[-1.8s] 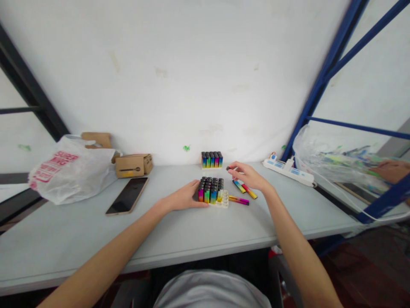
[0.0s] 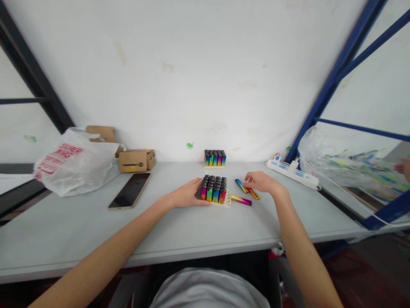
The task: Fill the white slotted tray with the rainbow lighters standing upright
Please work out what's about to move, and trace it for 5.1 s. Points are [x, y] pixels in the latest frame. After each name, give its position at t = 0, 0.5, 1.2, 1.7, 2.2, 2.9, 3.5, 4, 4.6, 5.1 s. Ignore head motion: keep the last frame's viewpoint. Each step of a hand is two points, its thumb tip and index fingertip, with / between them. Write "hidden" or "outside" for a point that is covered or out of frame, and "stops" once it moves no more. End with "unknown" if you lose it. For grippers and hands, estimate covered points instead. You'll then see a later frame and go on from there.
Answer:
blue and gold lighter: [242, 186] [239, 183] [243, 161] [244, 165] [242, 168] [229, 182] stops
magenta and gold lighter: [242, 200] [242, 200] [242, 200] [242, 200] [242, 200] [242, 200] [242, 200] [242, 186] [240, 171] [242, 169]
right hand: [243, 184]/[245, 184] [238, 185]/[238, 182] [237, 159]/[236, 166] [236, 163]/[243, 172] [235, 166]/[243, 174] [225, 178]/[231, 184] [232, 193]/[231, 190] [238, 190]/[241, 188] [234, 165]/[238, 172] unknown

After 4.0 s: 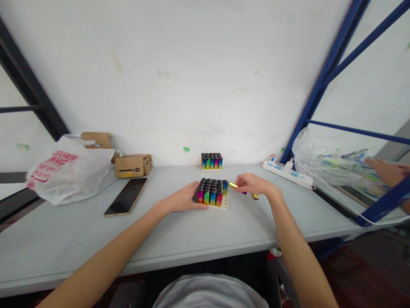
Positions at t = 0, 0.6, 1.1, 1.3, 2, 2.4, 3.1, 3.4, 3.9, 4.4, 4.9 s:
magenta and gold lighter: [238, 188] [236, 173] [238, 172] [239, 171] [240, 186] [228, 192] [227, 191] stops
red and gold lighter: [255, 196] [255, 196] [255, 196] [255, 196] [255, 196] [255, 196] [255, 196] [255, 196] [253, 190] [241, 163] [241, 170]
right hand: [235, 193]/[238, 190] [230, 168]/[234, 174] unknown

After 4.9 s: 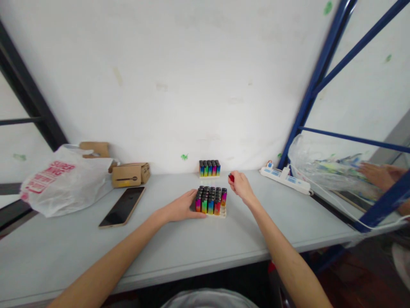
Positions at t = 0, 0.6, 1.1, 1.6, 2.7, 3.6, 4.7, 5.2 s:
white slotted lighter tray: [210, 204] [210, 205] [210, 205] [210, 205] [209, 180] [209, 199] stops
red and gold lighter: [237, 178] [236, 189] [225, 200] [223, 202] hidden hidden hidden hidden
left hand: [206, 217]/[207, 194] [206, 217]/[207, 194] [206, 217]/[207, 195] [205, 217]/[208, 195] [209, 187]/[203, 179] [206, 210]/[200, 192] [200, 176]/[201, 174] [200, 173]/[200, 174]

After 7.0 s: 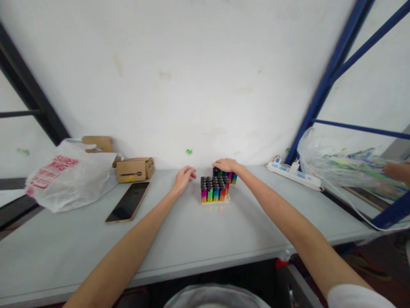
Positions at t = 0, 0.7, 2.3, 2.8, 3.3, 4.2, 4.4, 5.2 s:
white slotted lighter tray: [215, 192] [214, 191] [196, 168] stops
white slotted lighter tray: [225, 177] [249, 186] [237, 188] [226, 181] [222, 187] stops
bunch of rainbow lighters: hidden hidden hidden [230, 175] [231, 183] [232, 188] stops
left hand: [196, 168]/[195, 172] [208, 200]/[214, 172] [219, 187]/[219, 180] [235, 186]/[217, 166] [229, 196]/[221, 169] stops
right hand: [212, 165]/[214, 168] [237, 166]/[239, 172] [222, 175]/[233, 173] unknown

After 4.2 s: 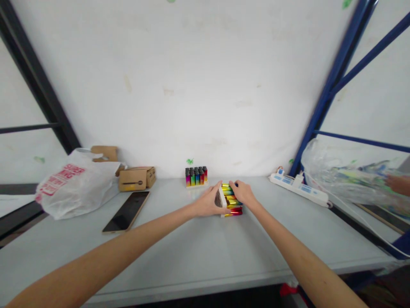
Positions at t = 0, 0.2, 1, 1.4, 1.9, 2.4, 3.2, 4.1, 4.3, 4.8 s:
right hand: [230, 181]/[232, 187] [230, 181]/[230, 186] [244, 186]/[242, 189] [244, 188]/[243, 192] [234, 182]/[228, 178] [224, 194]/[222, 192] [233, 185]/[231, 190] [224, 188]/[221, 188] [225, 185]/[222, 181] [233, 184]/[232, 188]

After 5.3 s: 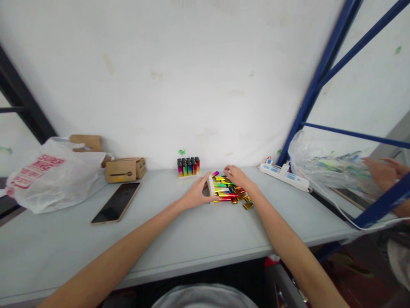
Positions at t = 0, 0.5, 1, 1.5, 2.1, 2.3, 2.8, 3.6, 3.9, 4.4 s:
white slotted lighter tray: [189, 169] [189, 169] [189, 169] [189, 169] [189, 169] [189, 169] [189, 169] [196, 180] [193, 183] [193, 196]
white slotted lighter tray: [210, 187] [210, 186] [210, 186] [209, 187] [202, 188] [199, 188] [173, 195] [172, 176] [172, 172] [172, 172]
left hand: [218, 199]/[212, 171] [218, 201]/[213, 171] [217, 199]/[212, 172] [216, 200]/[211, 172] [210, 200]/[207, 172] [206, 200]/[206, 175] [176, 207]/[172, 193] unknown
right hand: [225, 171]/[224, 171] [213, 186]/[210, 184] [215, 181]/[214, 185] [214, 186]/[215, 187] [209, 189]/[210, 191] [210, 187]/[210, 189] [191, 172]/[191, 165] [180, 178]/[184, 168] [176, 180]/[182, 171] [175, 188]/[186, 179]

